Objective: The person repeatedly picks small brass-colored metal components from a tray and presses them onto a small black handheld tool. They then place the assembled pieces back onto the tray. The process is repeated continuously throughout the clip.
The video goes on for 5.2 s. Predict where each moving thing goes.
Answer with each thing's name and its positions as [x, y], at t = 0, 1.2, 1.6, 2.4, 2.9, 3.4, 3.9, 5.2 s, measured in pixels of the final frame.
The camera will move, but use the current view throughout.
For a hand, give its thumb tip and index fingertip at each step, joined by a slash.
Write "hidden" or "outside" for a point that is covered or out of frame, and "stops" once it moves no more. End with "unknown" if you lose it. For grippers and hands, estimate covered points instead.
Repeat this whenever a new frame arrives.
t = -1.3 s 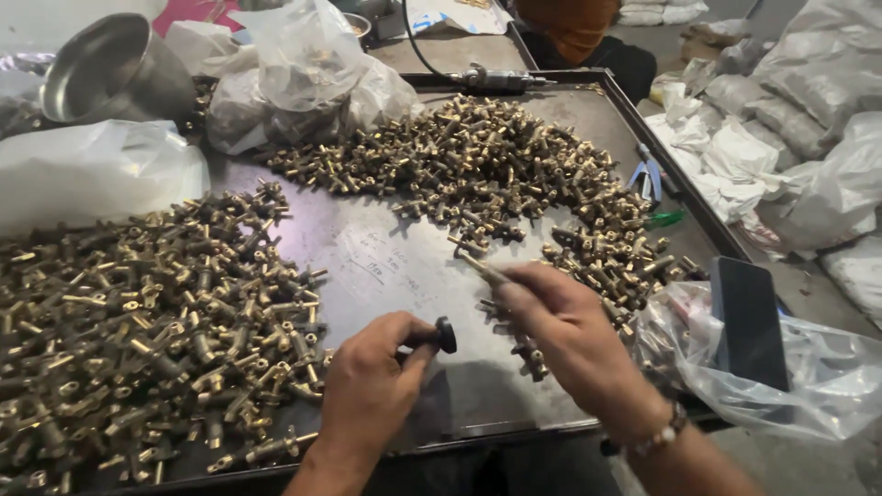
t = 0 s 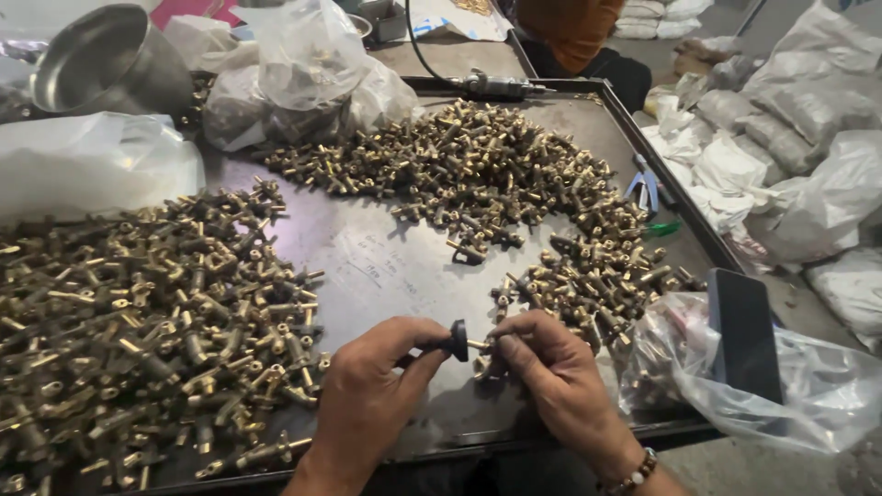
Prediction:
small black round-headed tool: [456, 340] [468, 354] [465, 335] [452, 317] [470, 331] [471, 347] [481, 345] [477, 341]
small brass component: hidden hidden hidden [510, 304] [506, 332] [491, 346] [505, 338] [347, 297]
left hand: [442, 353]/[443, 333] [455, 367]/[452, 344] [454, 349]/[446, 335] [443, 331]/[435, 321] [456, 343]/[458, 326] [453, 348]/[458, 338] [466, 358]/[465, 343] [464, 355]/[463, 336]
right hand: [509, 342]/[500, 335] [495, 345]/[493, 367] [502, 285]/[481, 270] [504, 324]/[496, 291] [525, 324]/[523, 331] [498, 355]/[504, 349] [521, 332]/[513, 353] [530, 343]/[519, 342]

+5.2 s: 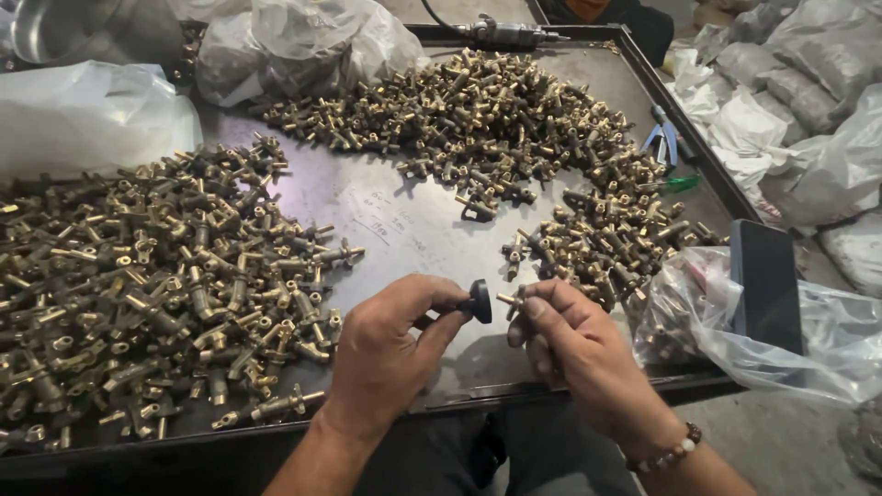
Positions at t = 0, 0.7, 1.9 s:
small black round-headed tool: [478, 302] [492, 323] [476, 311]
small brass component: [518, 303] [513, 328] hidden
left hand: [465, 316]/[463, 297] [478, 338]/[479, 315] [463, 324]/[459, 310]
right hand: [532, 305]/[521, 305] [520, 305]/[506, 343] [557, 287]/[540, 320]

